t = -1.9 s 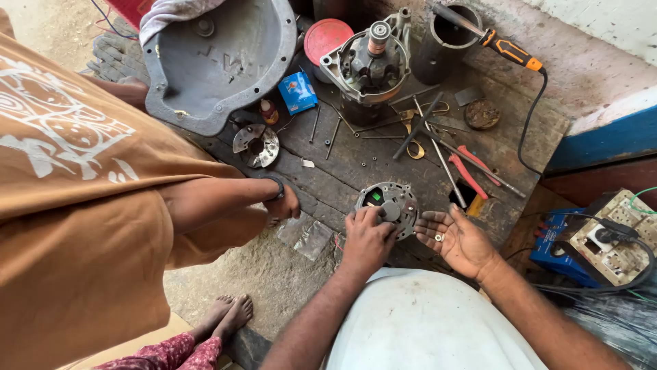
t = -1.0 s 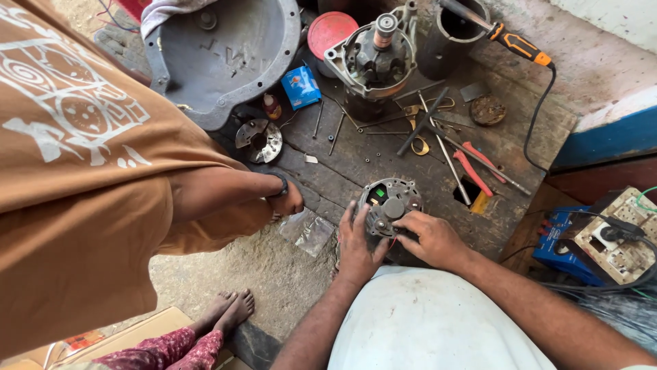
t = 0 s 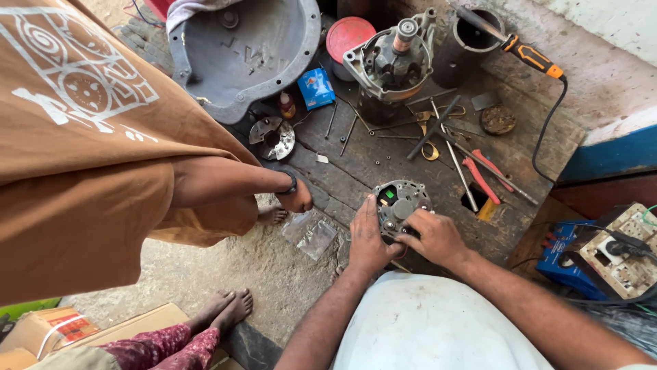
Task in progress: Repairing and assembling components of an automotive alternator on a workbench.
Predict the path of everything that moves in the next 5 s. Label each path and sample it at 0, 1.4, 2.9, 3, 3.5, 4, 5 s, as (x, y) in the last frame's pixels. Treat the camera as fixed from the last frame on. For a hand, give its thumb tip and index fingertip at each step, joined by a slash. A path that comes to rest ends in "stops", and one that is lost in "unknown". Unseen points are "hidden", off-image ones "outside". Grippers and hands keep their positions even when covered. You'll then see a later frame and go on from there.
left hand: (400, 243)/(370, 196) (404, 242)/(372, 196) (400, 241)/(394, 228) (397, 241)/(399, 227) (397, 241)/(402, 227) (401, 244)/(406, 230) (390, 243)/(392, 213)
right hand: (399, 238)/(409, 227) (409, 241)/(425, 238) (460, 225)/(441, 215) (461, 225)/(440, 213) (456, 226)/(443, 218) (449, 230)/(439, 227) (405, 235)/(403, 228)

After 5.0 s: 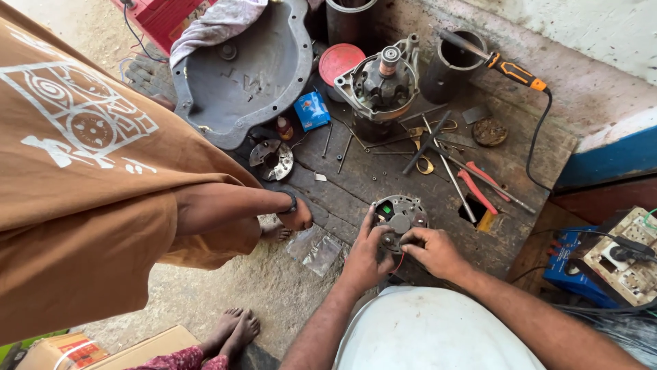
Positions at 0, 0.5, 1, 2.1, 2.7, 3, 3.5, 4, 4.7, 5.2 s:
left hand: (390, 257)/(391, 228) (400, 251)/(391, 234) (400, 251)/(400, 235) (378, 245)/(382, 224) outside/(554, 283) outside/(506, 291) (263, 326)/(267, 316) (252, 326)/(255, 321) (252, 320)/(255, 319) (253, 321)/(258, 315)
right hand: (405, 248)/(403, 241) (409, 250)/(405, 234) (399, 182)/(400, 174) (407, 251)/(407, 242) (395, 252)/(400, 244) (398, 251)/(398, 240) (400, 250)/(397, 241) (402, 247)/(398, 237) (401, 244)/(406, 235) (403, 242)/(401, 233)

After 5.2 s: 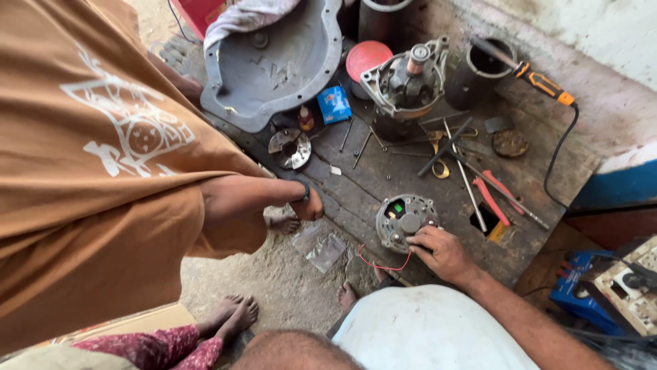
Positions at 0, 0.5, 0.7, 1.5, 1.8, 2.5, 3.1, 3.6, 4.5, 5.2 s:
round grey alternator rear housing with red wire: (408, 222) (404, 212) (405, 224) (401, 228) (400, 228) (397, 229) (398, 228) (400, 223) (401, 231) (399, 234)
left hand: (253, 311)/(259, 306) (296, 284)/(310, 282) (370, 221)/(380, 219) (401, 258)/(405, 246) (401, 256)/(394, 245) (397, 256)/(402, 245) (396, 258)/(401, 249) (400, 255)/(404, 246) (405, 258)/(398, 244) (403, 261)/(396, 248)
right hand: (412, 250)/(411, 240) (404, 249)/(408, 240) (400, 250)/(412, 245) (427, 217)/(427, 208) (416, 214)/(419, 209) (419, 233)/(420, 229) (422, 223)/(424, 215) (388, 185)/(388, 185) (423, 238)/(424, 229) (417, 218)/(432, 231)

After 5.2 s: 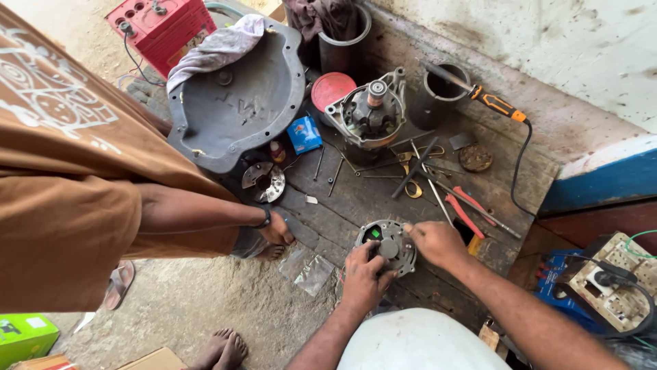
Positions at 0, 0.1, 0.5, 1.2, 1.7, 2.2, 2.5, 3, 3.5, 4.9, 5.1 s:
round grey alternator rear housing with red wire: (387, 249) (388, 246) (387, 245) (390, 247) (387, 242) (385, 248) (385, 243) (389, 244) (403, 272) (391, 237) (391, 238)
silver T-handle socket wrench: (431, 185) (431, 185) (431, 185) (436, 185) (517, 186) (476, 266) (457, 253) (440, 245) (409, 259) (429, 304) (419, 289)
left hand: (394, 275)/(386, 263) (393, 273)/(390, 263) (393, 275)/(387, 261) (394, 275)/(388, 265) (377, 267)/(378, 243) (392, 273)/(391, 254) (394, 270)/(392, 253) (393, 272)/(383, 236) (410, 275)/(409, 263) (366, 266)/(390, 249) (403, 245)/(406, 208)
right hand: (403, 231)/(419, 241) (417, 216)/(431, 226) (432, 188)/(437, 175) (419, 171)/(428, 163) (504, 193)/(495, 186) (460, 266)/(458, 254) (443, 254)/(436, 247) (425, 257)/(419, 244) (404, 270)/(398, 256) (404, 273)/(414, 211) (401, 267)/(414, 210)

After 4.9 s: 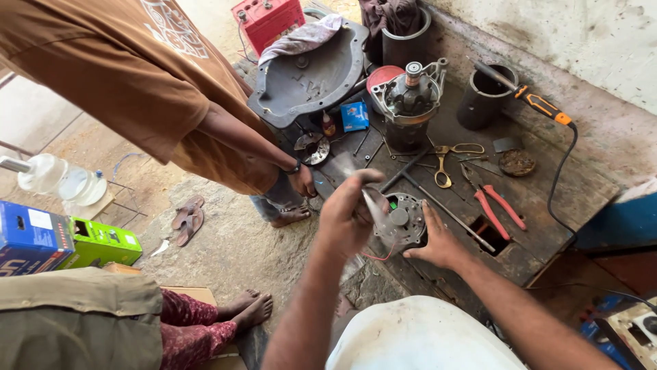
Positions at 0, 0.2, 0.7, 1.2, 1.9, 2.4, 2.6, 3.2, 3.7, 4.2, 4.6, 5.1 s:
silver T-handle socket wrench: (372, 200) (371, 194) (379, 194) (362, 209) (371, 206) (381, 213) (383, 223) (389, 192) (412, 192) (425, 172) (412, 181) (411, 194)
left hand: (338, 177)/(364, 174) (373, 168)/(389, 149) (373, 203)/(382, 172) (356, 198)/(364, 176) (374, 197)/(398, 192) (366, 236)/(380, 197) (386, 201)/(385, 216) (365, 181)/(402, 196) (437, 218)/(405, 173) (417, 163)/(440, 174) (406, 180)/(425, 177) (437, 208)/(394, 169)
right hand: (406, 256)/(429, 201) (404, 251)/(428, 199) (405, 252)/(427, 202) (402, 255)/(425, 201) (398, 256)/(423, 204) (398, 254)/(424, 203) (401, 255)/(424, 205) (404, 255)/(426, 206) (426, 231)/(428, 205) (420, 237)/(435, 185) (421, 235)/(438, 187) (414, 239)/(427, 201)

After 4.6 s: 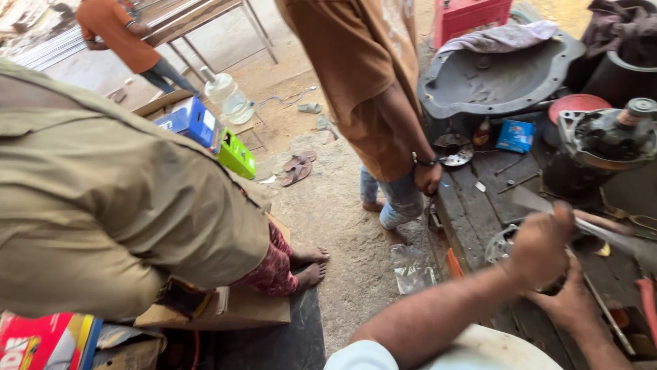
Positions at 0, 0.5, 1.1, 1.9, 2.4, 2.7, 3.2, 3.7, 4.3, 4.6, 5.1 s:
round grey alternator rear housing with red wire: (513, 257) (499, 252) (523, 272) (518, 273) (526, 269) (514, 253) stops
silver T-handle socket wrench: (575, 222) (584, 230) (555, 235) (557, 238) (599, 224) (579, 222) (590, 218) (600, 227) (600, 216) (612, 221) (622, 225)
left hand: (572, 217)/(591, 226) (613, 259)/(573, 197) (557, 221)/(570, 214) (525, 223)/(567, 216) (594, 199)/(632, 232) (596, 193)/(638, 217) (628, 208)/(655, 206) (602, 235)/(605, 220) (605, 229)/(598, 225) (617, 235)/(620, 220) (613, 236)/(615, 228)
right hand: (524, 291)/(571, 252) (514, 290)/(547, 261) (495, 299)/(546, 263) (494, 300)/(545, 263) (507, 295)/(551, 257) (538, 271)/(537, 259) (536, 273)/(533, 270) (537, 268)/(534, 257) (547, 268)/(546, 263) (552, 273)/(547, 268) (555, 263)/(558, 262)

